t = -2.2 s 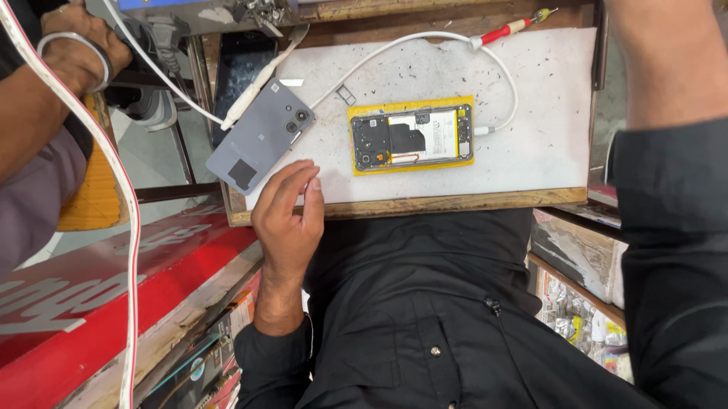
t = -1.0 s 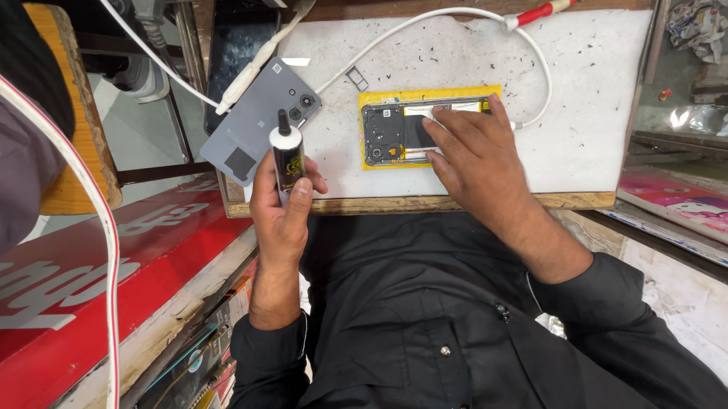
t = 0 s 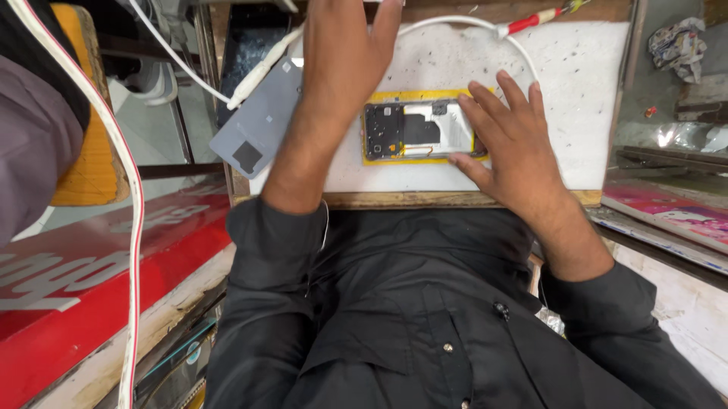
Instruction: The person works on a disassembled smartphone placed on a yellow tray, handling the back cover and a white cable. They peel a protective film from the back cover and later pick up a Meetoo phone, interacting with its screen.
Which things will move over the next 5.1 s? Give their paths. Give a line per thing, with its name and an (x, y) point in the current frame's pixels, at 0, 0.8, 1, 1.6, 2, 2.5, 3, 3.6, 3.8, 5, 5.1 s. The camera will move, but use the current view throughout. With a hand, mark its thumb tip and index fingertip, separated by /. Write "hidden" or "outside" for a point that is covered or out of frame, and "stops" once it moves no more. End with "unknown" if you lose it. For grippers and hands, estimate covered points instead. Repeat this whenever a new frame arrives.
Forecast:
smartphone with Meetoo screen film: (425, 130) (428, 134) (427, 131) (721, 25) (719, 42) (606, 67) (433, 155) (452, 164) (479, 129) (428, 135) (432, 137)
glue tube: (342, 94) outside stops
grey phone back cover: (257, 123) (257, 123) (257, 123) (257, 123) (257, 123) (257, 123) (263, 128) (398, 32) hidden hidden hidden
white charging cable: (415, 25) (415, 25) (415, 25) (419, 56) (412, 2) (293, 204) (399, 217) stops
right hand: (455, 164)/(463, 104) (438, 168)/(426, 125) (447, 152)/(428, 121) (708, 71)/(675, 37) outside (618, 104)/(578, 85) (460, 177)/(434, 157) (469, 188)/(441, 168) (483, 165)/(461, 139) (464, 143)/(445, 127) (458, 142)/(448, 121)

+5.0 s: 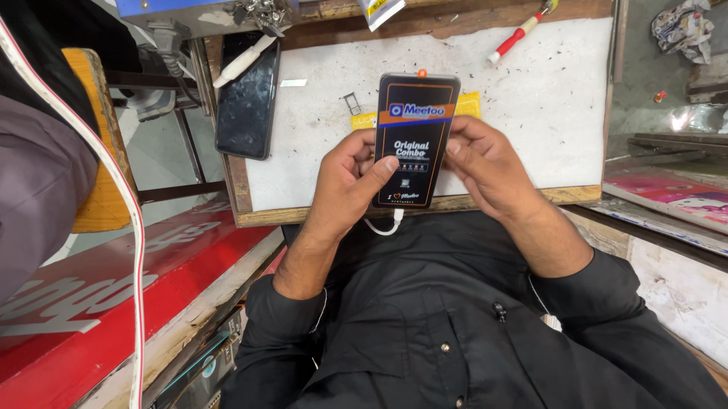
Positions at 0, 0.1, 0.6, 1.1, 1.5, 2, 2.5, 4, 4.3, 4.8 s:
smartphone with Meetoo screen film: (413, 142) (417, 143) (408, 129) (403, 119) (402, 120) (389, 116) (383, 118) (376, 123) (388, 146) (389, 135)
left hand: (394, 163)/(398, 141) (392, 159)/(397, 138) (362, 135)/(428, 139) (357, 132)/(428, 128) (356, 134)/(426, 130) (345, 133)/(411, 120) (343, 144)/(410, 119) (335, 151)/(407, 128) (343, 164)/(414, 142) (344, 158)/(418, 137)
right hand: (454, 146)/(435, 131) (448, 145)/(438, 125) (437, 149)/(439, 109) (412, 189)/(447, 109) (420, 186)/(445, 113) (432, 183)/(450, 133) (376, 211)/(388, 155) (376, 217)/(377, 173) (416, 197)/(427, 166) (435, 187)/(455, 119)

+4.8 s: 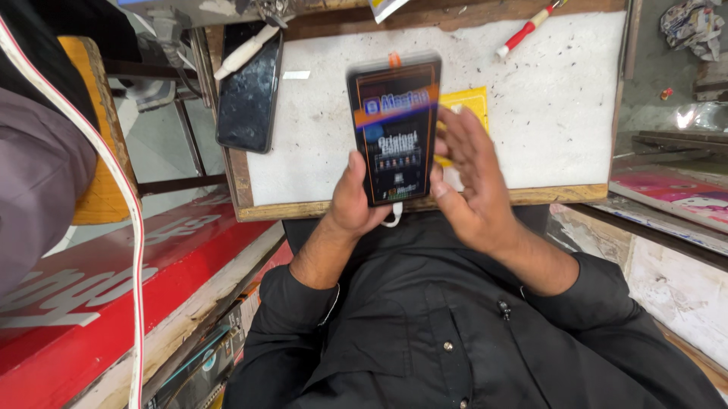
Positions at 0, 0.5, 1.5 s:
smartphone with Meetoo screen film: (396, 132) (392, 118) (416, 138)
left hand: (349, 155)/(425, 135) (348, 142)/(424, 129) (368, 153)/(437, 137)
right hand: (441, 187)/(465, 117) (430, 179)/(444, 117) (462, 132)/(487, 65)

